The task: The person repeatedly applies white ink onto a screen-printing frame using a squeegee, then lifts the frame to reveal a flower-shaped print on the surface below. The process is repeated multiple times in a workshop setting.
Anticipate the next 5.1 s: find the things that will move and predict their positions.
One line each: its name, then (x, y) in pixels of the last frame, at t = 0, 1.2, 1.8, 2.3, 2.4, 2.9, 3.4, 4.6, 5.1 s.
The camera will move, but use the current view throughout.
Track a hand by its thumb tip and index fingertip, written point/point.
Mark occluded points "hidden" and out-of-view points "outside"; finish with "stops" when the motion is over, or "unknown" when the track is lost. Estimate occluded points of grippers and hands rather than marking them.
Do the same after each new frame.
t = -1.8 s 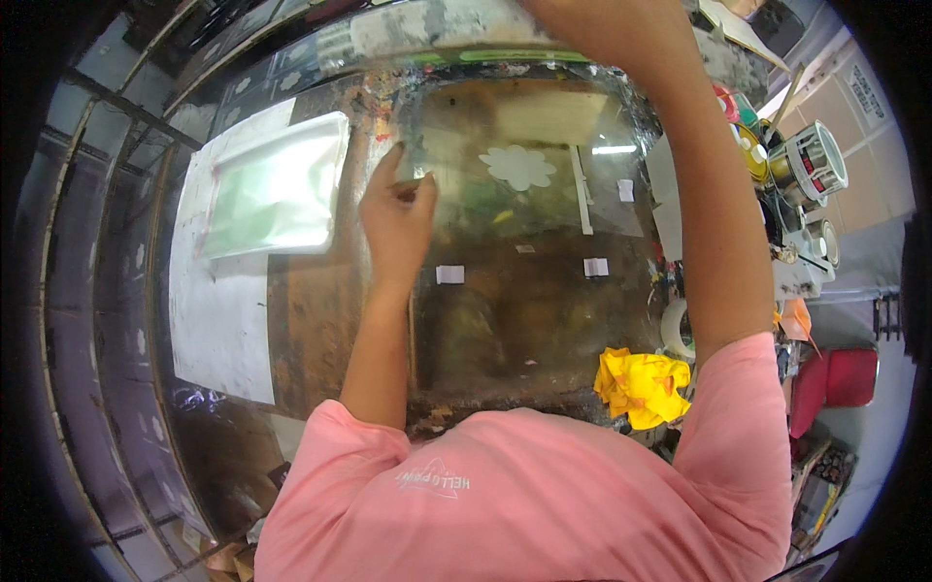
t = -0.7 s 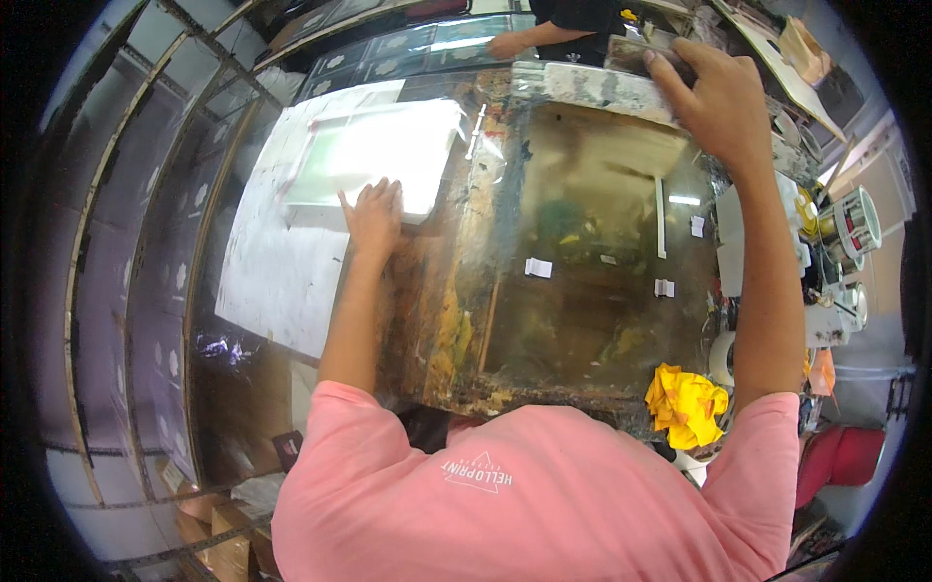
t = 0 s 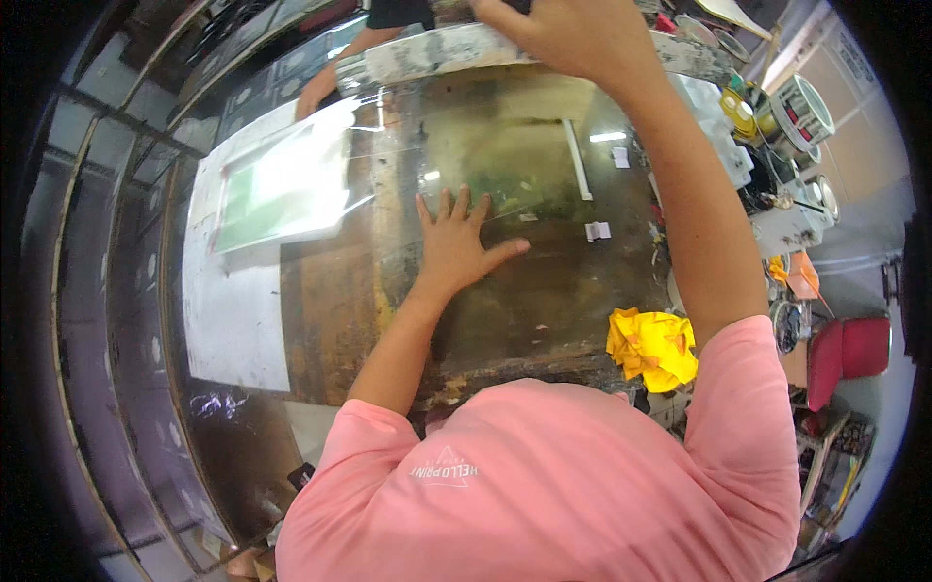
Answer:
screen-printing frame: (532, 47) (521, 41) (527, 151) (526, 151) (526, 151) (530, 148) (530, 73) (500, 39) (505, 45)
wooden squeegee: (488, 9) hidden (527, 230) (498, 96) (492, 80) (523, 212) (505, 20) outside (486, 7)
clear plastic sheet: (430, 167) (514, 176) hidden hidden hidden hidden (517, 170) (317, 152) (324, 112)
left hand: (517, 241)/(484, 194) (587, 241)/(550, 177) (488, 272)/(429, 228) (488, 276)/(426, 218) (490, 276)/(427, 218) (485, 261)/(422, 214) (475, 231)/(407, 187) (286, 190)/(257, 181) (292, 196)/(293, 197)
right hand: outside outside (526, 245)/(539, 227) (492, 102)/(505, 93) (489, 92)/(502, 84) (521, 219)/(541, 196) (486, 29)/(525, 23) outside (480, 6)/outside

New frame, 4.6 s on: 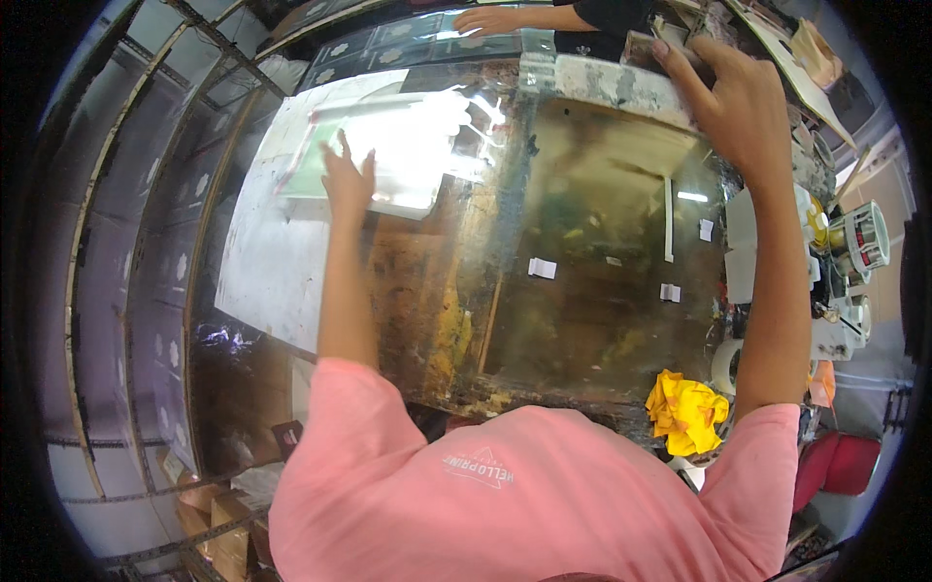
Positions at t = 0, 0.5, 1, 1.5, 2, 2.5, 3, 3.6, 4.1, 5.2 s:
screen-printing frame: (648, 90) (651, 98) (661, 98) (653, 96) (656, 99) (646, 160) (629, 190) stops
wooden squeegee: (658, 54) (657, 61) hidden hidden hidden (644, 158) (612, 266) (610, 137) (623, 151) (611, 128)
clear plastic sheet: (430, 131) (462, 95) (521, 39) hidden hidden hidden hidden hidden hidden hidden
clear plastic sheet: hidden (379, 148) (558, 181) (611, 212) (612, 217) (613, 242) hidden hidden hidden hidden
left hand: (376, 155)/(347, 137) (385, 165)/(382, 165) (613, 285)/(597, 222) (658, 328)/(655, 254) (660, 331)/(659, 256) (579, 202)/(530, 154) (553, 301)/(518, 239) (552, 303)/(516, 233) (557, 295)/(519, 228) (555, 303)/(514, 229)
right hand: (662, 54)/(690, 53) (659, 61)/(691, 63) (650, 48)/(692, 76) (658, 21)/(689, 46) (654, 26)/(682, 30) (635, 153)/(667, 114) (604, 282)/(613, 255) (603, 144)/(615, 135) (622, 162)/(630, 152) (604, 136)/(615, 126)

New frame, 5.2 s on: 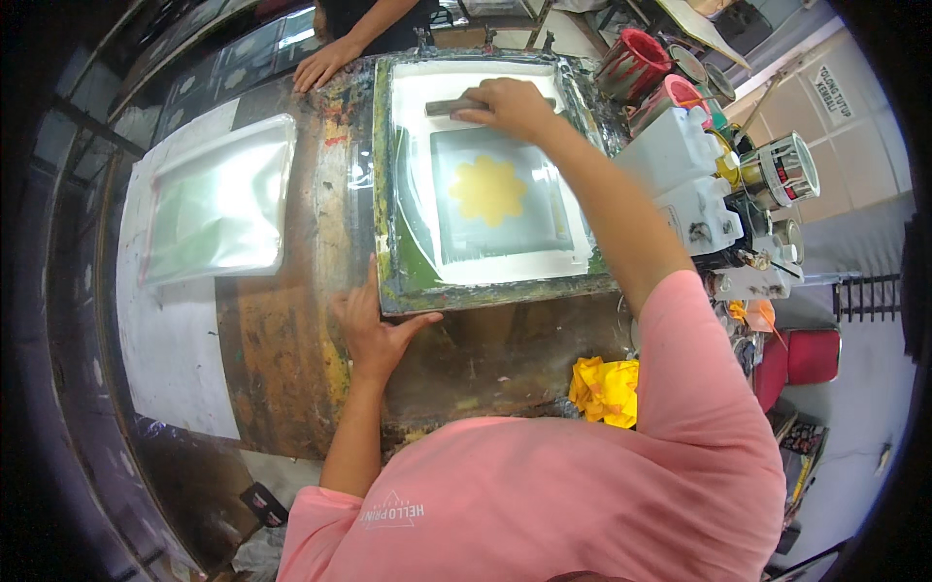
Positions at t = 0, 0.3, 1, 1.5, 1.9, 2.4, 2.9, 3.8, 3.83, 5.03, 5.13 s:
screen-printing frame: (488, 180) (488, 180) (549, 120) (542, 48) (481, 55) (486, 66) (549, 86) (543, 79) (542, 72) (490, 180) (490, 180)
wooden squeegee: (463, 106) (487, 210) (506, 54) outside outside (502, 8) (488, 15) hidden hidden (465, 130) (464, 100)
clear plastic sheet: hidden hidden (481, 206) (471, 174) (282, 167) (242, 93) hidden hidden hidden hidden hidden
clear plastic sheet: hidden hidden hidden hidden hidden (200, 221) (390, 198) (480, 214) (479, 209) hidden hidden
left hand: (440, 320)/(373, 256) (436, 312)/(375, 256) (446, 284)/(377, 232) (384, 199)/(356, 170) (218, 209)/(198, 188) (247, 239)/(241, 224) (478, 291)/(439, 225) (572, 320)/(550, 239) (572, 319)/(552, 239) (435, 318)/(381, 268) (439, 319)/(376, 259)
right hand: (455, 117)/(468, 102) (479, 230)/(488, 202) (484, 62)/(534, 43) outside outside (498, 12)/(561, 18) (479, 7)/(551, 27) outside/(552, 17) outside/(551, 15) (461, 141)/(472, 124) (458, 111)/(471, 101)

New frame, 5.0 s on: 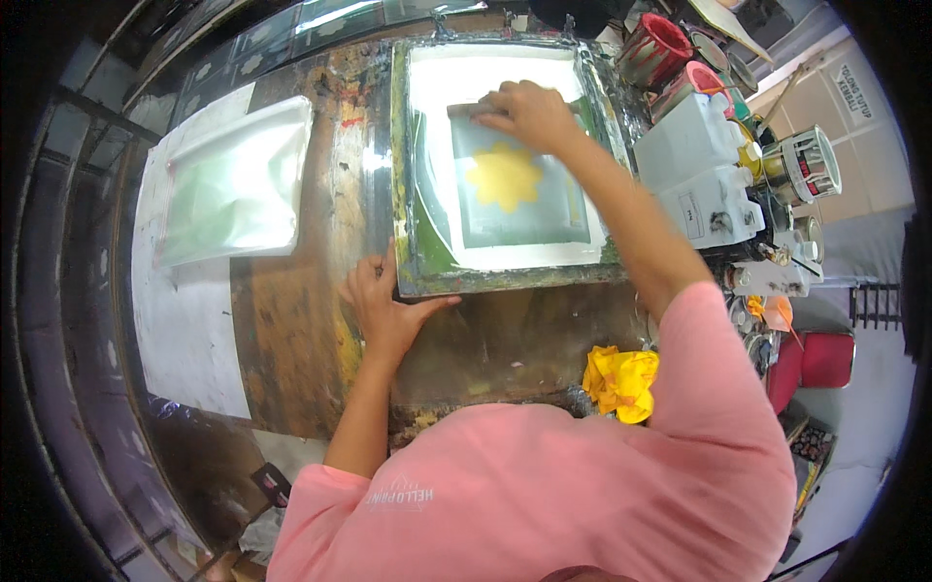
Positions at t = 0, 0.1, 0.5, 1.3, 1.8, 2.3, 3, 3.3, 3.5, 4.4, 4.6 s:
screen-printing frame: (507, 164) (507, 164) (507, 164) (577, 69) (543, 17) (514, 41) (507, 47) (518, 47) (509, 46) (504, 19) (508, 18)
wooden squeegee: (484, 112) (483, 83) (501, 169) outside outside outside outside (500, 2) (500, 0) outside outside
clear plastic sheet: hidden hidden hidden (531, 209) (471, 158) (243, 207) (230, 137) hidden hidden hidden hidden
clear plastic sheet: hidden hidden hidden hidden hidden hidden (213, 236) (213, 236) (213, 236) (216, 212) (211, 216)
left hand: (450, 301)/(397, 249) (454, 302)/(392, 240) (453, 294)/(388, 236) (452, 281)/(393, 234) (348, 181)/(318, 156) (267, 227)/(259, 182) (810, 543)/(818, 531) (822, 526)/(820, 520) (802, 534)/(799, 525) (290, 213)/(274, 191) (245, 194)/(252, 185)
right hand: (479, 123)/(491, 106) (477, 93)/(490, 84) (491, 189)/(503, 164) outside/(570, 15) outside outside (526, 9)/outside outside outside/(587, 18) outside outside

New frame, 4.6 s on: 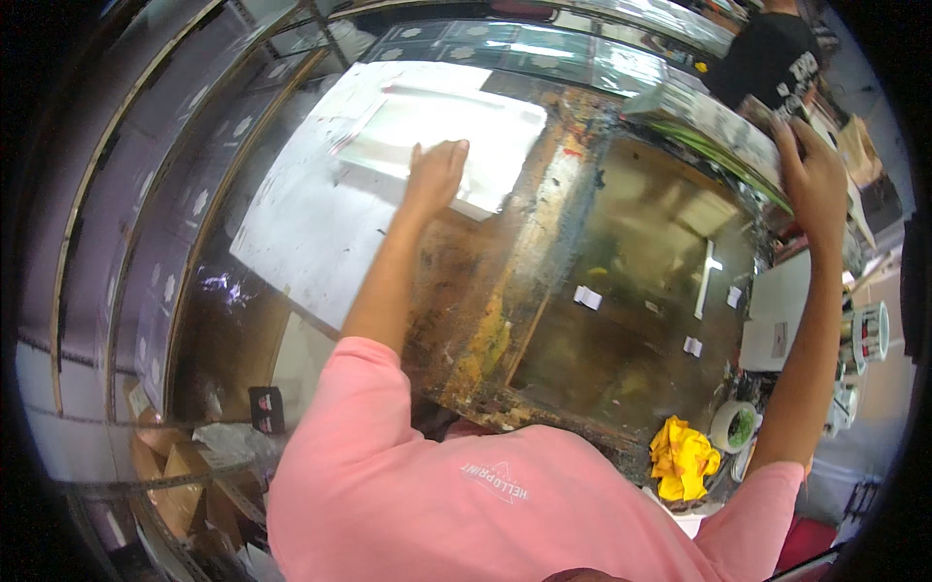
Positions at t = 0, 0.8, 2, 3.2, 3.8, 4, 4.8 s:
screen-printing frame: (728, 145) (755, 171) (749, 164) (679, 249) (670, 246) (670, 246) (744, 223)
wooden squeegee: (765, 116) hidden hidden (647, 311) (669, 174) (667, 192) (739, 184)
clear plastic sheet: (437, 145) (660, 260) (667, 264) stops
left hand: (470, 150)/(469, 148) (674, 373)/(684, 298) (642, 285)/(644, 270) (588, 321)/(571, 256) (583, 331)/(570, 259) (584, 330)/(567, 257) (631, 259)/(593, 185)
right hand: (777, 121)/(783, 131) (766, 118)/(777, 143) (764, 133)/(779, 144) (645, 322)/(658, 310) (665, 181)/(672, 179) (660, 199)/(670, 190) (735, 185)/(753, 187)

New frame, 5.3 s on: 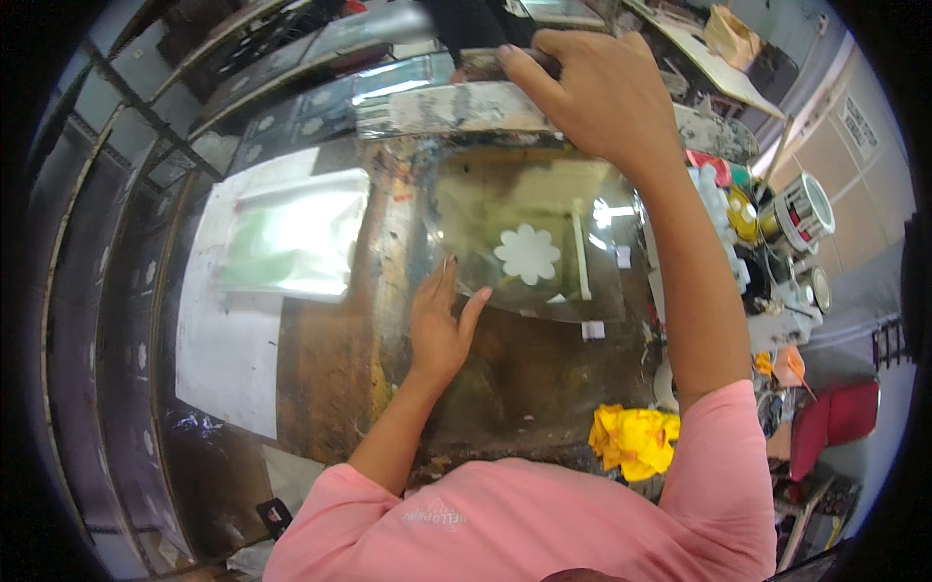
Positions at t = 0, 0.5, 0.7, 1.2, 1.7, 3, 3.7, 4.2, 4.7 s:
screen-printing frame: (546, 109) (525, 128) (526, 140) (506, 126) (529, 118) (544, 132) (546, 129) (537, 132) (532, 237)
wooden squeegee: (510, 64) (518, 87) (520, 100) (528, 86) (513, 73) hidden hidden hidden (521, 320)
clear plastic sheet: (524, 259) (391, 218) (350, 208) (337, 202) hidden hidden hidden hidden hidden
clear plastic sheet: hidden hidden hidden (283, 247) (370, 232) (518, 270) (522, 262) (509, 266) hidden
left hand: (484, 294)/(446, 260) (320, 243)/(302, 217) (299, 225)/(273, 204) (340, 272)/(329, 253) (436, 281)/(425, 266) (598, 362)/(568, 275) (599, 360)/(576, 285) (573, 312)/(532, 257) (478, 353)/(432, 301)
right hand: (507, 56)/(545, 61) (523, 84)/(563, 95) (525, 96)/(563, 105) (531, 82)/(574, 95) (513, 77)/(554, 75) (511, 50)/(554, 73) (509, 56)/(556, 76) (517, 71)/(562, 81) (524, 335)/(535, 318)

